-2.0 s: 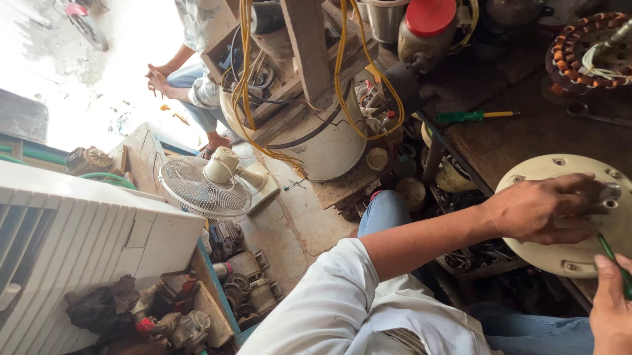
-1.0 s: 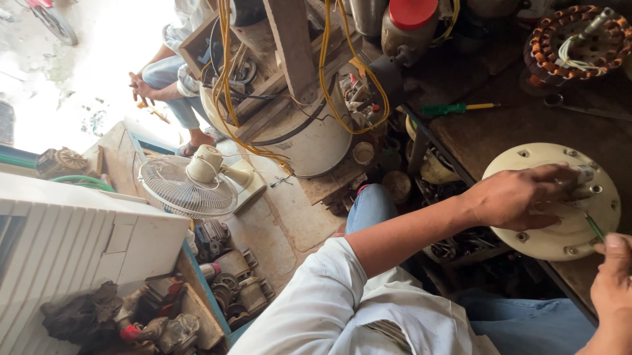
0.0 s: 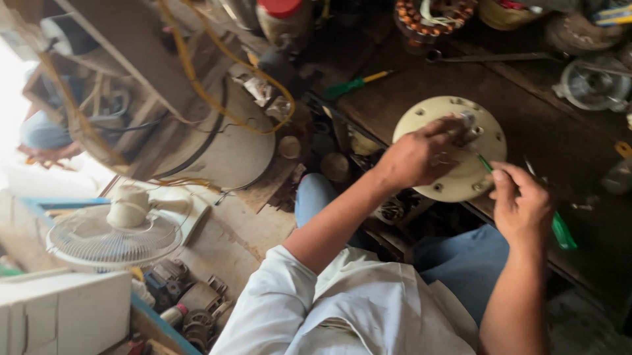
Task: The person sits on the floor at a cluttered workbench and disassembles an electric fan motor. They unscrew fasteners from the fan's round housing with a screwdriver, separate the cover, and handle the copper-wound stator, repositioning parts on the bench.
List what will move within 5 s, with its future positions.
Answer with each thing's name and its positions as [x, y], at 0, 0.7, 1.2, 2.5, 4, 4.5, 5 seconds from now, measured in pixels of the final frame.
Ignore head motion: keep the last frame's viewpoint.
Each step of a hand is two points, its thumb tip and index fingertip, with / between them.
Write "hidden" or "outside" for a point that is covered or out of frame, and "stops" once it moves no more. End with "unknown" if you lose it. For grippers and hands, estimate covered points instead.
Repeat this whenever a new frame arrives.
small green tester screwdriver: [490, 169] [495, 174] [480, 172] [487, 175] [484, 182] [479, 181] [465, 174]
left hand: [448, 166]/[458, 139] [443, 166]/[441, 157] [444, 167]/[435, 158] [455, 165]/[465, 150] [438, 171]/[430, 156] [435, 161]/[430, 144] [448, 144]/[432, 131]
right hand: [492, 174]/[496, 166] [485, 170]/[495, 164] [465, 169]/[471, 165] [467, 174]/[470, 163] [477, 183]/[488, 179] [473, 180]/[482, 176] [464, 183]/[469, 180]

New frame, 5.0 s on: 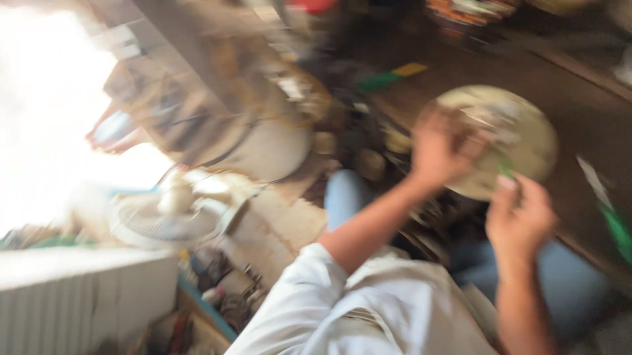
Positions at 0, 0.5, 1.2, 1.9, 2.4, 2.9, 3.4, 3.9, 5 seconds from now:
small green tester screwdriver: [507, 172] [538, 177] [553, 171] [548, 176] [545, 160] [556, 171] [558, 172] [554, 175] [528, 181]
left hand: [488, 140]/[470, 126] [510, 148]/[497, 131] [508, 151]/[515, 133] [504, 158]/[521, 138] [510, 147]/[531, 123] [522, 149]/[534, 128] [528, 152]/[531, 137] [528, 155]/[531, 135] [500, 152]/[500, 140]
right hand: [505, 181]/[511, 179] [532, 194]/[538, 189] [545, 187]/[551, 179] [542, 191]/[548, 183] [558, 174]/[549, 184] [547, 180]/[553, 178] [556, 192]/[559, 187] [547, 193]/[551, 190] [518, 179]/[531, 174]

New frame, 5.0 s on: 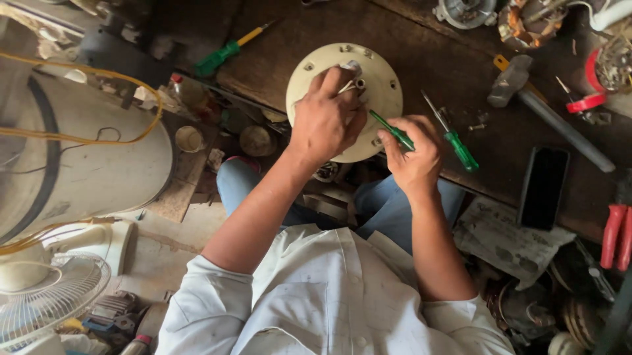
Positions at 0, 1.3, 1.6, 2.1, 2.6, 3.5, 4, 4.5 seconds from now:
small green tester screwdriver: [391, 129] [399, 129] [398, 130] [396, 130] [391, 129] [393, 114] [422, 135] [410, 161]
left hand: [362, 109]/[359, 97] [358, 108]/[354, 103] [366, 102]/[355, 98] [363, 130]/[354, 116] [363, 131]/[358, 110] [338, 106]/[330, 43] [374, 76]/[364, 74] [376, 72]/[364, 70]
right hand: [383, 130]/[392, 122] [381, 126]/[387, 120] [383, 125]/[389, 118] [383, 124]/[389, 120] [380, 124]/[386, 116] [386, 106]/[388, 101] [417, 130]/[423, 126] [362, 110]/[369, 96]

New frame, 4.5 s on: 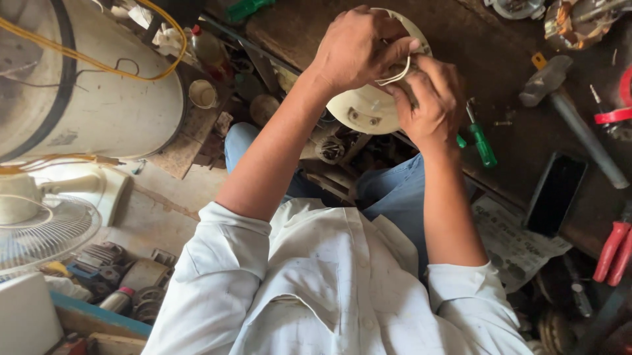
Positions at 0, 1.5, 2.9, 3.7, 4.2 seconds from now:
right hand: [393, 85]/[403, 71] [408, 78]/[414, 73] [415, 84]/[414, 81] [456, 126]/[461, 124] [473, 119]/[485, 114]

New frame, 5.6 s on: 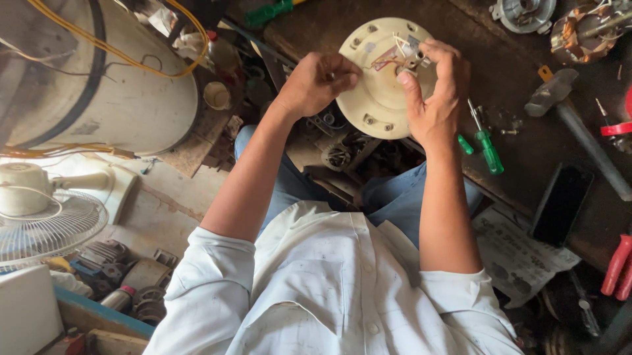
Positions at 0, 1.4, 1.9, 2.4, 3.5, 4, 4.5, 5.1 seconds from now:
cream round fan motor housing: [389, 78] [391, 78] [388, 78] [390, 78] hidden hidden [385, 99] [391, 83]
large green-handled screwdriver with steel shaft: [486, 141] [486, 141] [486, 141] [487, 133] [433, 148] [439, 137] [434, 135] [425, 137]
left hand: [358, 81]/[361, 71] [359, 71]/[357, 73] [352, 104]/[362, 85] [400, 85]/[401, 50] unknown
right hand: [399, 72]/[424, 47] [398, 71]/[423, 48] [387, 70]/[424, 46] [474, 143]/[500, 133] [412, 169]/[425, 153] [410, 157]/[424, 141] [414, 158]/[427, 142] [420, 162]/[429, 148]

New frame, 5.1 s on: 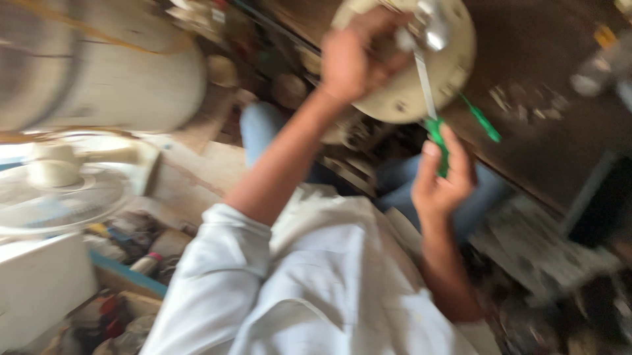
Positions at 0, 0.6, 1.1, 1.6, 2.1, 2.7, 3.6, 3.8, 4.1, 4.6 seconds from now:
large green-handled screwdriver with steel shaft: [433, 124] [455, 104] [458, 104] [468, 102] [474, 96] [466, 100] [448, 113] [451, 114] stops
left hand: [408, 59]/[404, 20] [422, 55]/[424, 17] [408, 49]/[417, 16] [435, 52]/[425, 20] [432, 53]/[427, 21] [427, 57]/[426, 19] [404, 60]/[404, 25] stops
right hand: [433, 148]/[445, 132] [465, 127]/[468, 114] [459, 113]/[470, 106] [467, 110]/[478, 104] [478, 110]/[488, 102] [467, 112]/[479, 105] [449, 118]/[457, 104] [443, 122]/[463, 107] stops

